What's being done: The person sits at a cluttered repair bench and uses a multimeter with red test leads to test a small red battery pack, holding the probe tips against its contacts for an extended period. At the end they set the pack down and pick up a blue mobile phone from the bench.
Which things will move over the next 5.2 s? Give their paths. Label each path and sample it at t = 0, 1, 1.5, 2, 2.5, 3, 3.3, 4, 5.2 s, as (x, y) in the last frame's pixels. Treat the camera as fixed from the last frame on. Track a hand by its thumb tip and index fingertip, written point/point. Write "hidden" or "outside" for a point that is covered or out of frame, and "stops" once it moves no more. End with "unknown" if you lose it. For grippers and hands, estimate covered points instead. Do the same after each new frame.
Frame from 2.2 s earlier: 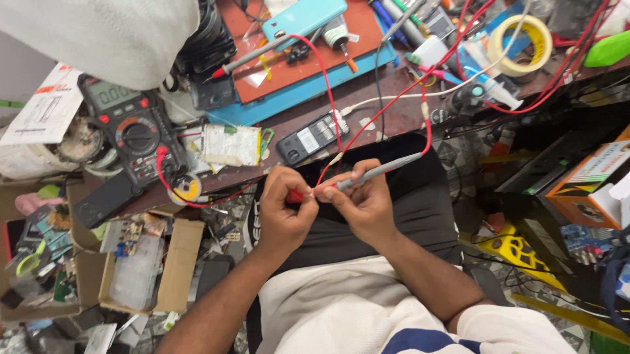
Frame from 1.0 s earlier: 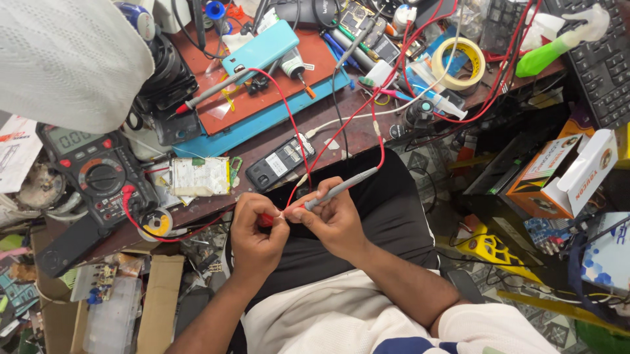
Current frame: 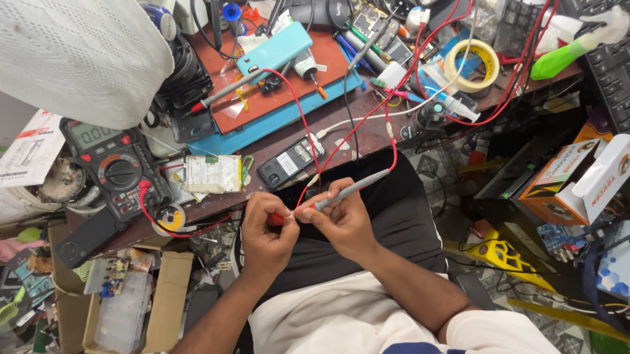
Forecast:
small red battery pack: (276, 219) (280, 219) (280, 216) (280, 215) (280, 215) (275, 218) (275, 217) (274, 217) (285, 209)
grey test probe with red lead: (352, 188) (360, 186) (374, 181) (373, 181) (371, 181) (356, 189) (357, 188) (356, 188) (372, 175)
left hand: (291, 217)/(284, 213) (294, 215)/(286, 213) (297, 213)/(289, 210) (296, 212)/(287, 208) (295, 213)/(286, 209) (291, 216)/(281, 210) (291, 216)/(282, 210) (290, 215)/(282, 209) (299, 206)/(291, 201)
right hand: (312, 212)/(330, 196) (317, 208)/(338, 192) (323, 203)/(348, 192) (322, 204)/(347, 193) (320, 205)/(344, 192) (313, 212)/(333, 195) (313, 212)/(333, 196) (312, 210)/(333, 195) (324, 196)/(347, 182)

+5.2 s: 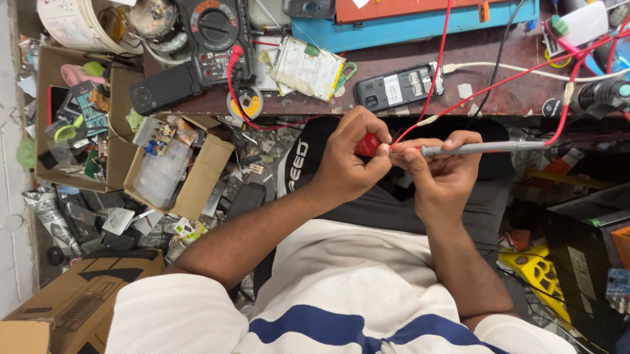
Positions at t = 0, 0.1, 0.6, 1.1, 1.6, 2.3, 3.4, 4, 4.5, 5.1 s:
small red battery pack: (368, 146) (368, 146) (367, 146) (365, 145) (366, 142) (370, 143) (369, 144) (370, 144) (367, 145) (345, 138)
grey test probe with red lead: (482, 148) (483, 148) (483, 147) (484, 150) (486, 150) (490, 150) (491, 150) (490, 149) (486, 152) (436, 149)
left hand: (383, 149)/(380, 139) (383, 149)/(380, 140) (382, 150)/(381, 140) (381, 149)/(377, 139) (380, 150)/(378, 135) (384, 150)/(381, 137) (385, 151)/(382, 137) (385, 151)/(382, 137) (384, 152)/(380, 139) (356, 148)/(347, 134)
right hand: (412, 149)/(446, 143) (412, 149)/(446, 144) (412, 149)/(448, 143) (413, 149)/(447, 148) (414, 153)/(448, 148) (416, 151)/(451, 150) (416, 150)/(452, 149) (415, 152)/(451, 150) (414, 153)/(449, 148) (377, 159)/(407, 149)

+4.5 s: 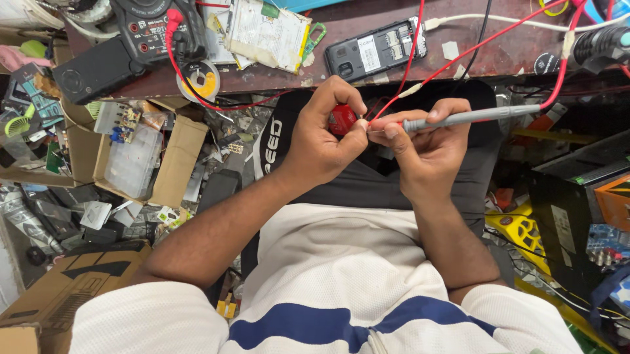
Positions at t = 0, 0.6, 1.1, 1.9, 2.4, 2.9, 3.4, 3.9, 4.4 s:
small red battery pack: (342, 119) (317, 113) (299, 109) (302, 108) (321, 108) (325, 107) (326, 107) (332, 108) (333, 107)
grey test probe with red lead: (472, 116) (418, 117) (395, 107) (397, 107) (426, 102) (439, 100) (440, 99) (456, 101) (462, 100)
left hand: (361, 125)/(355, 111) (330, 124)/(318, 109) (311, 114)/(295, 101) (313, 116)/(298, 103) (339, 114)/(331, 105) (342, 112)/(337, 102) (345, 111)/(337, 102) (351, 111)/(344, 99) (353, 115)/(345, 96)
right hand: (394, 124)/(432, 115) (354, 133)/(386, 119) (344, 127)/(368, 116) (345, 127)/(369, 112) (364, 117)/(394, 102) (373, 110)/(406, 97) (374, 108)/(408, 93) (382, 112)/(419, 103) (386, 111)/(422, 106)

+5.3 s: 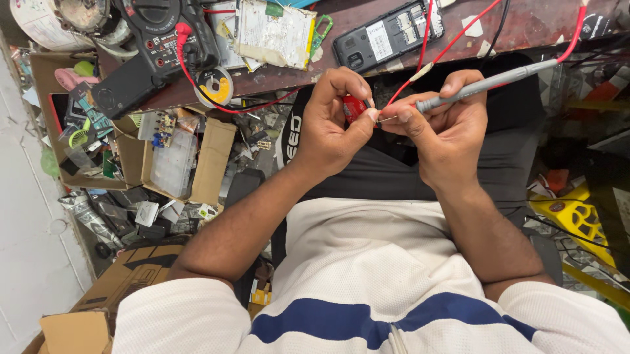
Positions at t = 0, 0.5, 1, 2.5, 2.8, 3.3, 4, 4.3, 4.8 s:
grey test probe with red lead: (486, 84) (485, 83) (485, 83) (480, 81) (479, 81) (478, 80) (479, 81) (477, 81) (458, 87)
right hand: (406, 107)/(446, 96) (406, 106)/(445, 92) (407, 106)/(446, 95) (402, 104)/(441, 89) (402, 104)/(441, 88) (402, 105)/(440, 88) (404, 105)/(441, 89) (403, 105)/(440, 88) (395, 109)/(428, 91)

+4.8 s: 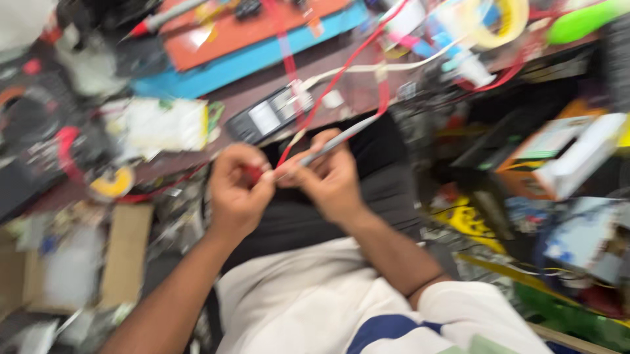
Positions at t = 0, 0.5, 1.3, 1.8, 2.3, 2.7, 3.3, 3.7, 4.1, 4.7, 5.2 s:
left hand: (272, 172)/(256, 162) (274, 172)/(259, 160) (279, 167)/(269, 157) stops

